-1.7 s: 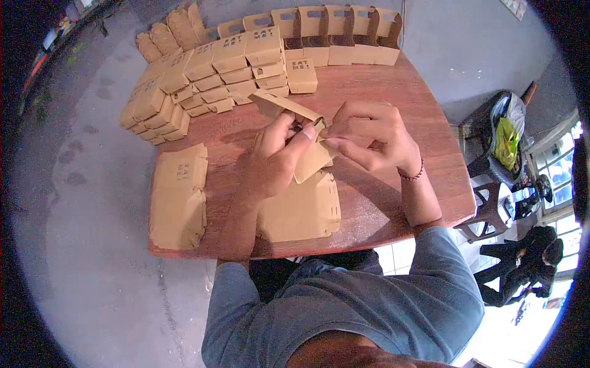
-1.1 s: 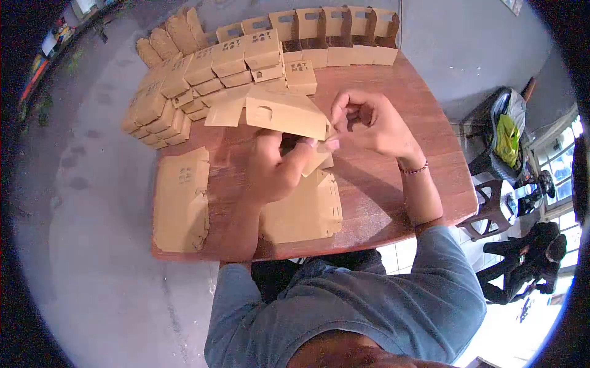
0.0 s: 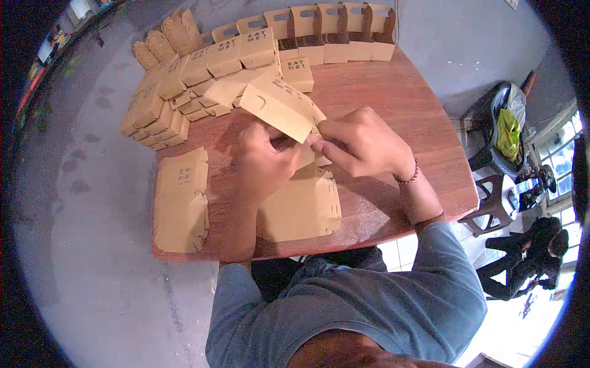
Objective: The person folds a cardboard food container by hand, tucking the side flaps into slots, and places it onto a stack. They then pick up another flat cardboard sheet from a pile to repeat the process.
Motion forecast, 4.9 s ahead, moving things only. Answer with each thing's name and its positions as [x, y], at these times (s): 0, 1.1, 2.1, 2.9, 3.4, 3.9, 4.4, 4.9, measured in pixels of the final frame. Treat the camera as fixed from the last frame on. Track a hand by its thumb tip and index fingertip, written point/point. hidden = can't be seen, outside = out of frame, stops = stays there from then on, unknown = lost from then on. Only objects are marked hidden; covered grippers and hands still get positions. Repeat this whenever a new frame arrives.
brown cardboard clamshell food box: [284, 115] [288, 113] [309, 127] [303, 146] [294, 149] [296, 142] [296, 143] [302, 143]
left hand: [311, 132]/[297, 122] [300, 128]/[289, 114] [332, 153]/[327, 142] [265, 102]/[271, 97] [280, 116]/[269, 107] [295, 118]/[277, 122] [296, 122]/[278, 123] [300, 120]/[289, 114]
right hand: [320, 145]/[334, 144] [317, 152]/[337, 150] [321, 115]/[331, 107] [324, 138]/[330, 129] [321, 121]/[323, 115] [316, 120]/[323, 117] [313, 123]/[318, 120] [320, 111]/[325, 110]

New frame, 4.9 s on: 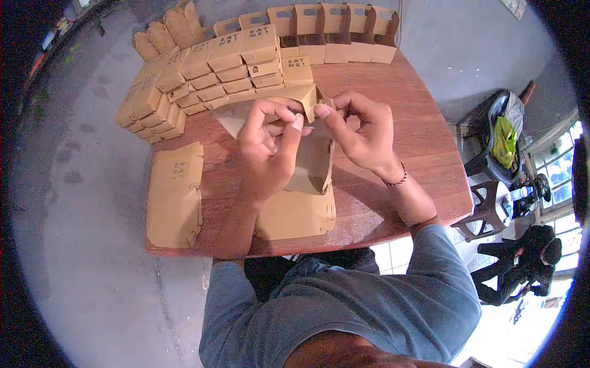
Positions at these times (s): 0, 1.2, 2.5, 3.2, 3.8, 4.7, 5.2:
brown cardboard clamshell food box: [302, 143] [303, 145] [296, 131] [275, 131] [289, 132] [293, 148] [292, 147]
left hand: [301, 119]/[290, 113] [309, 121]/[305, 116] [306, 120]/[291, 120] [310, 124]/[297, 125] [220, 94]/[210, 80] [257, 98]/[256, 102] [275, 114]/[271, 115]
right hand: [322, 111]/[327, 110] [323, 109]/[330, 113] [314, 117]/[330, 103] [321, 124]/[312, 97] [355, 83]/[341, 71] [325, 105]/[321, 123] [317, 109]/[316, 113]

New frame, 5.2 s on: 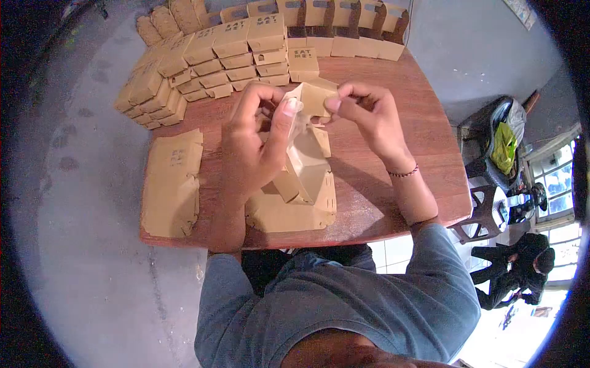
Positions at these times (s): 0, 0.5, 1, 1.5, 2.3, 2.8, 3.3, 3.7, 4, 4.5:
brown cardboard clamshell food box: [302, 140] [327, 126] [327, 122] [327, 125] [325, 127] [324, 127] [322, 129] [314, 127] [288, 120] [295, 140]
left hand: [287, 104]/[281, 105] [306, 108]/[300, 109] [308, 108]/[298, 106] [307, 107]/[299, 107] [306, 119]/[294, 121] [323, 121]/[304, 83] [310, 124]/[293, 83] [297, 108]/[281, 72] [256, 98]/[238, 65] [259, 104]/[245, 66]
right hand: [331, 101]/[328, 106] [324, 115]/[327, 111] [323, 117]/[327, 112] [321, 119]/[324, 113] [321, 121]/[324, 117] [317, 126]/[319, 119] [319, 122]/[321, 116] [311, 122]/[311, 125] [358, 108]/[372, 84] [334, 123]/[326, 84]

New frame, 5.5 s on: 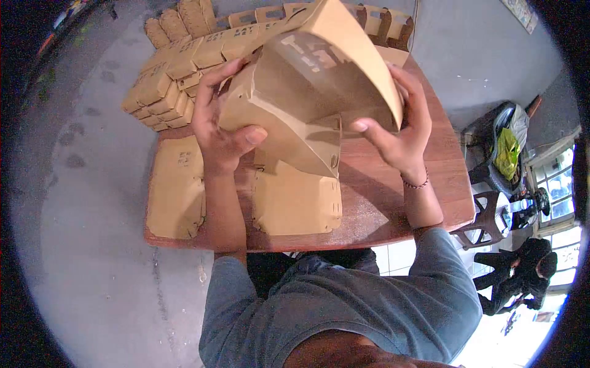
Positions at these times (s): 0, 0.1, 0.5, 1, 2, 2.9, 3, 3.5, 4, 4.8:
brown cardboard clamshell food box: [304, 97] [303, 96] [296, 104] [280, 112] [292, 102] [280, 99] [280, 100] [280, 100] [275, 107] [274, 118]
left hand: [262, 132]/[231, 62] [264, 128]/[229, 64] [259, 108]/[224, 67] [251, 95]/[215, 75] [241, 94]/[221, 76] [195, 110]/[188, 87] [196, 112]/[189, 87] [198, 112]/[193, 87] [214, 111]/[195, 88] [238, 96]/[212, 86]
right hand: [348, 121]/[385, 64] [339, 134]/[377, 70] [326, 151]/[354, 87] [303, 174]/[329, 103] [339, 138]/[354, 79] [335, 148]/[363, 82] [333, 145]/[366, 84] [331, 133]/[358, 88] [315, 151]/[343, 100] [294, 185]/[319, 117]

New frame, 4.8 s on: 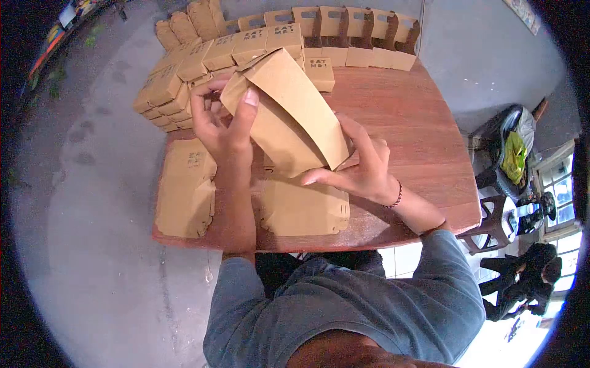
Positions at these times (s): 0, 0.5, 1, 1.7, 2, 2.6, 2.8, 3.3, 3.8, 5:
brown cardboard clamshell food box: [286, 114] [285, 120] [294, 103] [328, 72] [318, 60] [313, 61] [319, 58] stops
flat die-cut cardboard box sheet: [304, 183] [304, 183] [304, 183] [304, 183] [304, 183] [304, 183] [304, 183] [304, 183] [306, 175] [307, 156]
left hand: [250, 92]/[224, 82] [262, 101]/[221, 74] [290, 101]/[264, 74] [249, 133]/[224, 96] [246, 154]/[226, 105] [239, 149]/[216, 107] [253, 167]/[229, 121] [297, 236]/[309, 195] [299, 229]/[306, 209] [268, 100]/[259, 102]
right hand: [305, 182]/[331, 114] [290, 183]/[322, 113] [306, 164]/[315, 103] [350, 71]/[348, 74] [333, 58]/[336, 62] [324, 54]/[337, 61] [349, 60]/[355, 66] [369, 97]/[370, 106] [366, 99]/[369, 107] [317, 136]/[300, 63]

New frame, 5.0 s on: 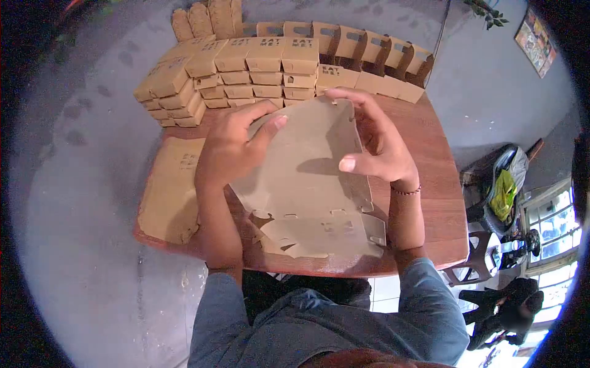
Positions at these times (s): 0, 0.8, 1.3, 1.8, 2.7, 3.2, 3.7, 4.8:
flat die-cut cardboard box sheet: [309, 179] [318, 149] [331, 111] [320, 139] [335, 167] [335, 172] [307, 153] [323, 124]
left hand: [286, 120]/[274, 119] [349, 172]/[330, 124] [313, 132]/[310, 126] [303, 126]/[303, 115] [317, 158]/[315, 146] [323, 164]/[321, 155] [316, 147]/[318, 130] [294, 119]/[293, 105]
right hand: [335, 169]/[328, 89] [329, 112]/[373, 75] [345, 116]/[348, 83] [338, 132]/[324, 109] [347, 161]/[342, 149] [340, 168]/[336, 138] [329, 159]/[331, 147] [318, 130]/[321, 128]

